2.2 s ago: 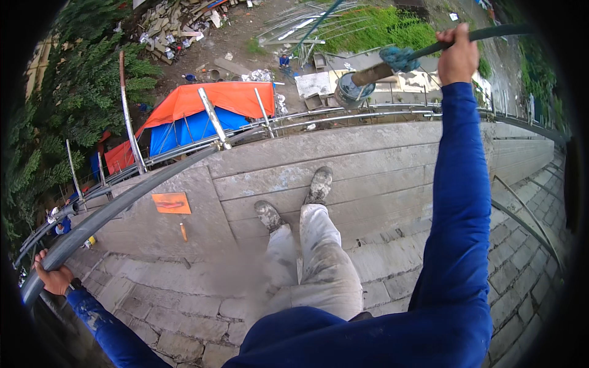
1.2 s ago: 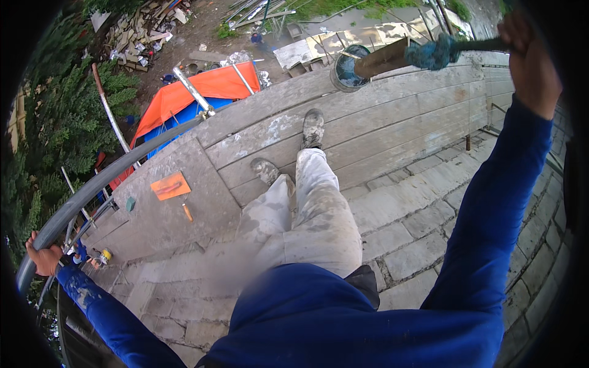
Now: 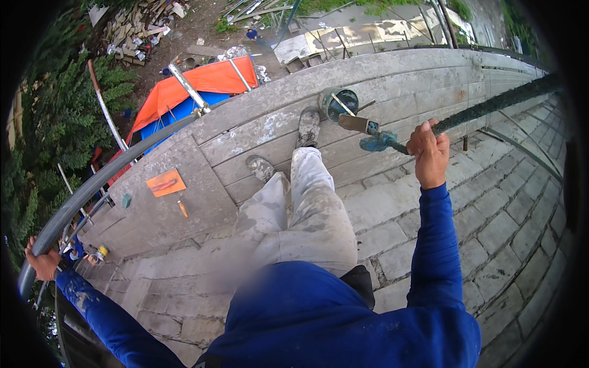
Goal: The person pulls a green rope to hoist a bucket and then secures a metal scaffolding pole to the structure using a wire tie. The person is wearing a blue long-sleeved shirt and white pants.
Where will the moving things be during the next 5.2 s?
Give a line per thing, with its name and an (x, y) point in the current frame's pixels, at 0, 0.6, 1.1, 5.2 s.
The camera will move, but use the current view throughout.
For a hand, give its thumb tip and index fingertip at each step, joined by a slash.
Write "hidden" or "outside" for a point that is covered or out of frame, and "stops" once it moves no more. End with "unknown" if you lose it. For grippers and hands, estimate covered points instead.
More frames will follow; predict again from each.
green rope with hook: (451, 122) (425, 116) (396, 118) outside
left hand: (28, 248)/(28, 241) (29, 254)/(30, 245) (32, 258)/(32, 248) (43, 270)/(38, 259)
right hand: (426, 123)/(423, 133) (394, 121)/(394, 132) (357, 127)/(358, 138) unknown

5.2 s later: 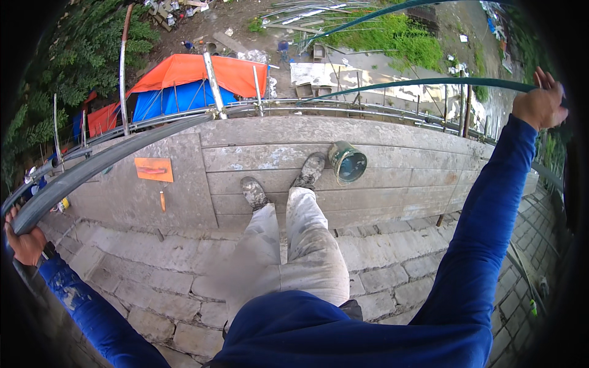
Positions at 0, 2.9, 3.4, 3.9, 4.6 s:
green rope with hook: (488, 83) (483, 82) (467, 50) (451, 38) (420, 69)

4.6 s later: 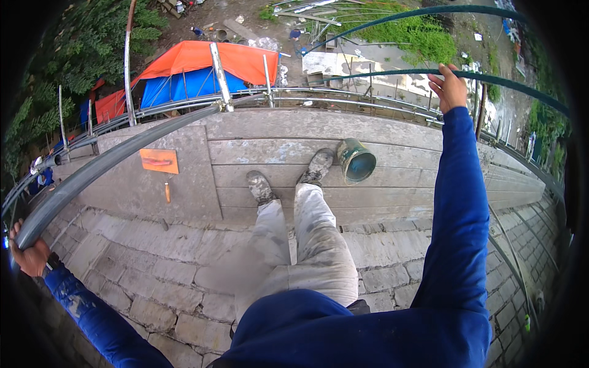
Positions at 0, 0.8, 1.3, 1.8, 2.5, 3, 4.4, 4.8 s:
green rope with hook: (437, 72) (458, 128) (479, 165) (446, 215) hidden hidden hidden hidden
right hand: (441, 65)/(447, 65) (489, 65)/(496, 68) (465, 61)/(473, 57) (515, 103)/(535, 111) (318, 279)/(317, 277) (314, 263)/(313, 263) (166, 325)/(154, 305) unknown

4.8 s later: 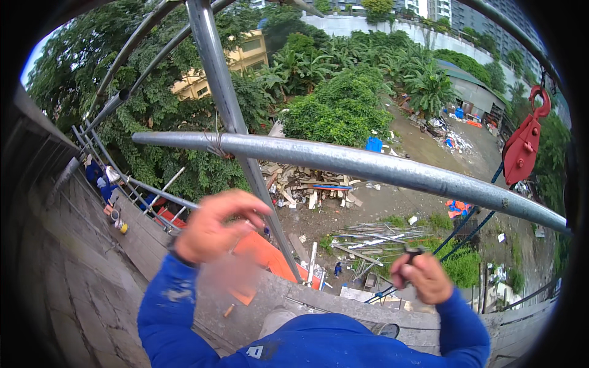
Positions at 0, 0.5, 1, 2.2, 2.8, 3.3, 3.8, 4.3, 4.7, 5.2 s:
metal wrench: (410, 261) (352, 241) (308, 224) (343, 118) (303, 2) outside outside outside outside outside
left hand: (254, 227)/(265, 211) (208, 105)/(213, 65) (249, 222)/(262, 211) (185, 113)/(190, 102) (192, 132)/(192, 133) (198, 147)/(196, 135) (178, 148)/(181, 130) (176, 146)/(178, 130) (171, 149)/(170, 133) (172, 148)/(171, 133)
right hand: (405, 267)/(395, 273) (470, 184)/(432, 183) (312, 219)/(306, 220) (359, 123)/(363, 115) (316, 6)/(323, 6) outside outside (339, 3)/(346, 3) (338, 3)/(344, 4) outside

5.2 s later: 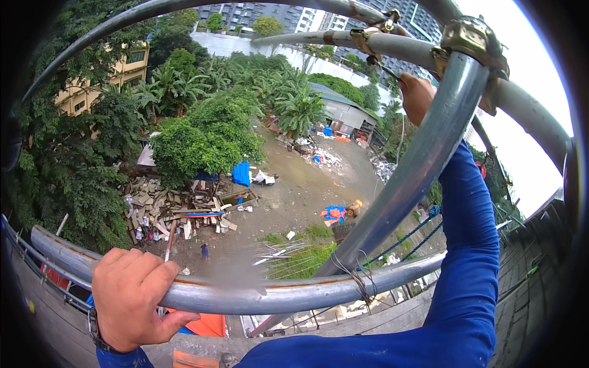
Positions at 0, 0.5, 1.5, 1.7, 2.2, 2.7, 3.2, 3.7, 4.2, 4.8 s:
metal wrench: (388, 71) (378, 78) (379, 69) (385, 71) (389, 69) (378, 76) (369, 70) (374, 68) (385, 68) (378, 77)
right hand: (401, 82)/(404, 84) (387, 89)/(392, 91) (385, 81)/(389, 84) (397, 82)/(399, 84) (405, 79)/(410, 83) (392, 88)/(396, 91) (365, 78)/(364, 85) (373, 78)/(374, 80) (405, 82)/(406, 83) (386, 91)/(390, 93)

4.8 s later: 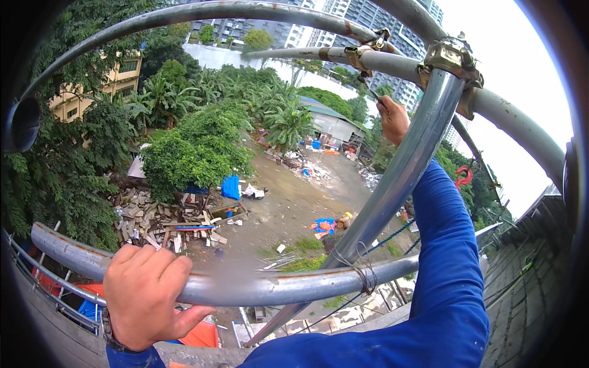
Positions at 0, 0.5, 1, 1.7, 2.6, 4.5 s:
metal wrench: (372, 91) (355, 86) (371, 85) (375, 88) (377, 98) (365, 96)
left hand: (220, 313)/(181, 272) (217, 310)/(179, 274) (218, 311)/(178, 274) (308, 176)/(290, 172) (359, 76)/(360, 83) (362, 80)/(356, 79)
right hand: (379, 104)/(382, 105) (351, 91)/(349, 95) (377, 94)/(380, 96) (383, 104)/(383, 101) (391, 123)/(389, 115) (363, 99)/(365, 102)

